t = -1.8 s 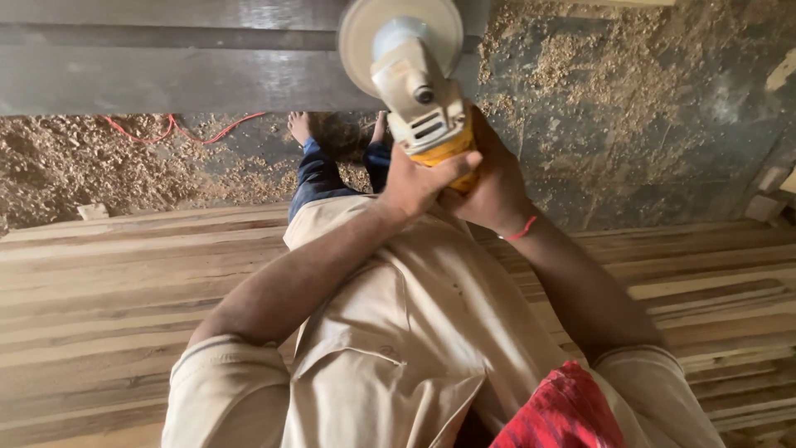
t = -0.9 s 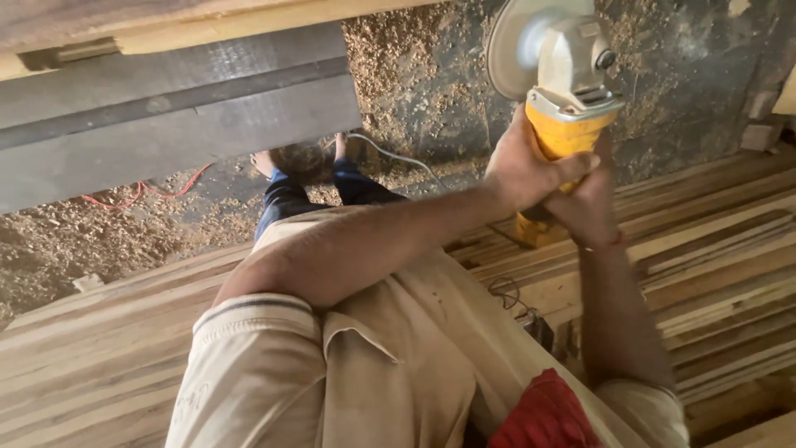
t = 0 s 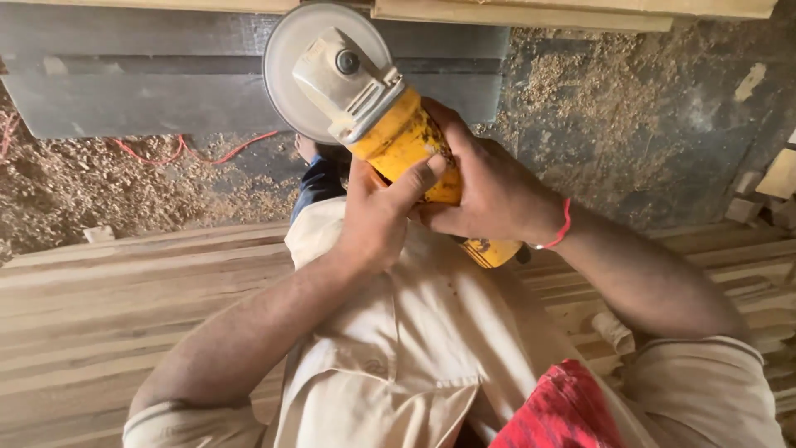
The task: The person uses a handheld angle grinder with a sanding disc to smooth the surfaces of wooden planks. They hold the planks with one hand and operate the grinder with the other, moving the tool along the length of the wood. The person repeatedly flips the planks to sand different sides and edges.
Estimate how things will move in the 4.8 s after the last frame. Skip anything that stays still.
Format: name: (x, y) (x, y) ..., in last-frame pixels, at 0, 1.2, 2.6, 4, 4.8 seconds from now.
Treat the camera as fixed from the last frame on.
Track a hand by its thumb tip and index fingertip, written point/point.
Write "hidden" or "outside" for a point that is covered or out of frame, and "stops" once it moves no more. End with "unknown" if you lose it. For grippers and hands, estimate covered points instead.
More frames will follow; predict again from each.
yellow angle grinder: (392, 139) (681, 240) (501, 170) (662, 244) (540, 60)
wooden plank with square mortise: (597, 5) (597, 5) hidden hidden outside
right hand: (421, 216)/(418, 99) (656, 269)/(665, 239) (494, 205)/(514, 147) (631, 261)/(656, 236) (515, 109)/(539, 45)

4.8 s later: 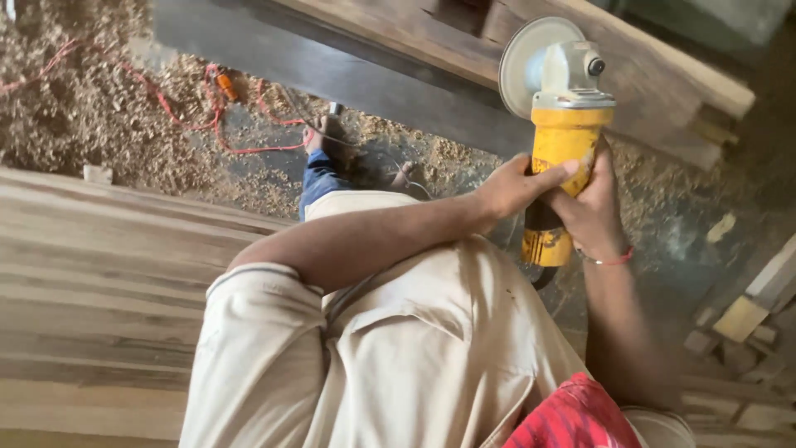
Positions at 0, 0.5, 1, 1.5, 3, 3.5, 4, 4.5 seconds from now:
yellow angle grinder: (563, 143) (378, 23) (276, 40) (499, 138) (516, 124) (279, 6) (516, 109) (654, 168)
left hand: (571, 170)/(558, 172) (383, 29)/(410, 31) (274, 31)/(300, 20) (516, 153)/(508, 137) (536, 136)/(529, 125) outside (533, 127)/(518, 118) (462, 121)/(457, 34)
right hand: (536, 179)/(566, 131) (399, 96)/(409, 22) (302, 94)/(308, 16) (496, 199)/(523, 130) (508, 182)/(534, 118) (280, 47)/outside (503, 173)/(535, 113) (646, 189)/(658, 160)

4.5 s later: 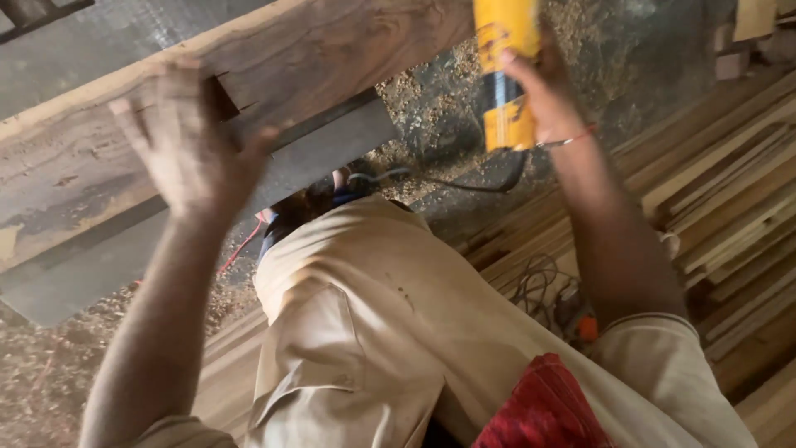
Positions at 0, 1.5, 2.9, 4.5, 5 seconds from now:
yellow angle grinder: (506, 31) (64, 166) (573, 41) (496, 47) (226, 84)
left hand: (276, 133)/(196, 67) (21, 179)/(45, 147) (130, 111)/outside (517, 61)/(486, 48) (222, 87)/(229, 69)
right hand: (504, 63)/(512, 14) (108, 194)/(65, 130) (566, 91)/(563, 65) (490, 111)/(509, 56) (263, 140)/(242, 69)

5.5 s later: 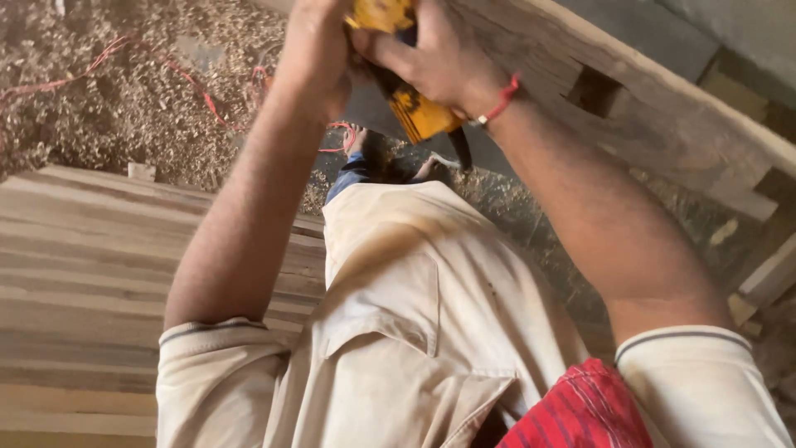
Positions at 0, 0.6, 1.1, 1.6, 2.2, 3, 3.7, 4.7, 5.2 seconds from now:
yellow angle grinder: (388, 25) (682, 167) (783, 253) (703, 211) (436, 46) (677, 77) (774, 319) (760, 372) (777, 362)
wooden plank with square mortise: (566, 72) (566, 72) (566, 72) (566, 72) (566, 72) (566, 72) (507, 29) (627, 151) outside
right hand: (371, 42)/(385, 7) (661, 221)/(708, 162) (766, 271)/(780, 248) (674, 259)/(727, 212) (430, 133)/(470, 33) (623, 155)/(647, 101) (716, 331)/(721, 303) (700, 368)/(698, 338) (745, 364)/(755, 342)

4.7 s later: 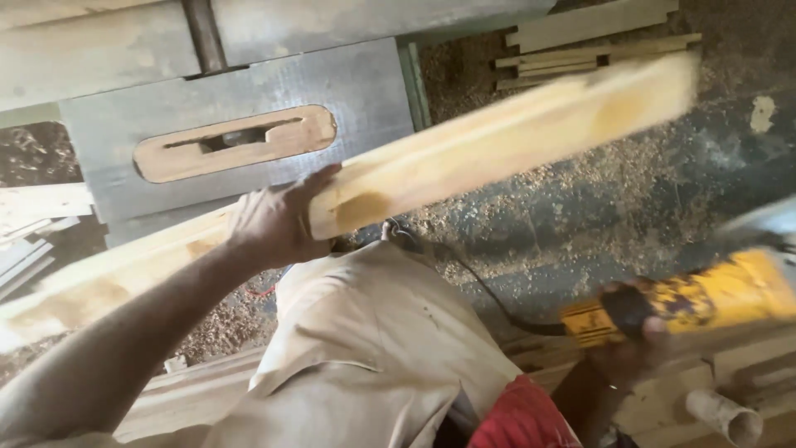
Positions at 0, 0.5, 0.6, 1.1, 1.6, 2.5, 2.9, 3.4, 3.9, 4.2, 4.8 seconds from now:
yellow angle grinder: (721, 296) (704, 280) (687, 258) (637, 166) (638, 190) (359, 118) (309, 104) (235, 228) (187, 231) (231, 212) (362, 149)
wooden plank with square mortise: (336, 202) (132, 162) (108, 167) (115, 160) (184, 115) (340, 79) stops
left hand: (333, 241)/(334, 157) (93, 182)/(3, 89) (19, 163)/outside outside (77, 88)/(110, 124) (343, 219)/(324, 173) (320, 215)/(313, 187) (236, 227)/(250, 201) (191, 228)/(198, 212) (239, 208)/(240, 193) (379, 146)/(370, 133)
right hand: (653, 323)/(640, 289) (671, 299)/(676, 268) (658, 282)/(662, 254) (623, 196)/(632, 163) (622, 215)/(629, 181) (341, 175)/(361, 99) (284, 171)/(315, 85) (276, 275)/(226, 202) (240, 277)/(187, 193) (277, 262)/(229, 174) (394, 210)/(360, 115)

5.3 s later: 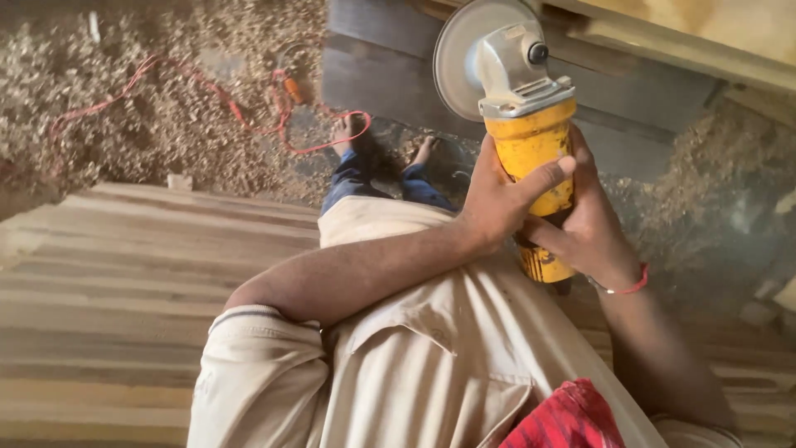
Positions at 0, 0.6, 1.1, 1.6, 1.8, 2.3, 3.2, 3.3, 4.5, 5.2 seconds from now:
yellow angle grinder: (532, 147) (232, 112) (324, 121) (567, 153) (570, 158) (356, 109) (327, 145) (343, 147) (475, 161) (174, 157)
left hand: (561, 164)/(535, 126) (257, 124)/(259, 91) (348, 139)/(343, 108) (601, 170)/(576, 134) (603, 177)/(573, 140) (386, 129)/(371, 94) (366, 163)/(358, 130) (381, 165)/(372, 131) (507, 185)/(481, 148) (220, 175)/(216, 137)
right hand: (512, 220)/(559, 117) (289, 197)/(269, 68) (358, 207)/(361, 82) (542, 224)/(591, 124) (548, 230)/(594, 132) (396, 197)/(385, 82) (349, 196)/(360, 119) (359, 197)/(374, 120) (452, 211)/(475, 155) (243, 212)/(211, 124)

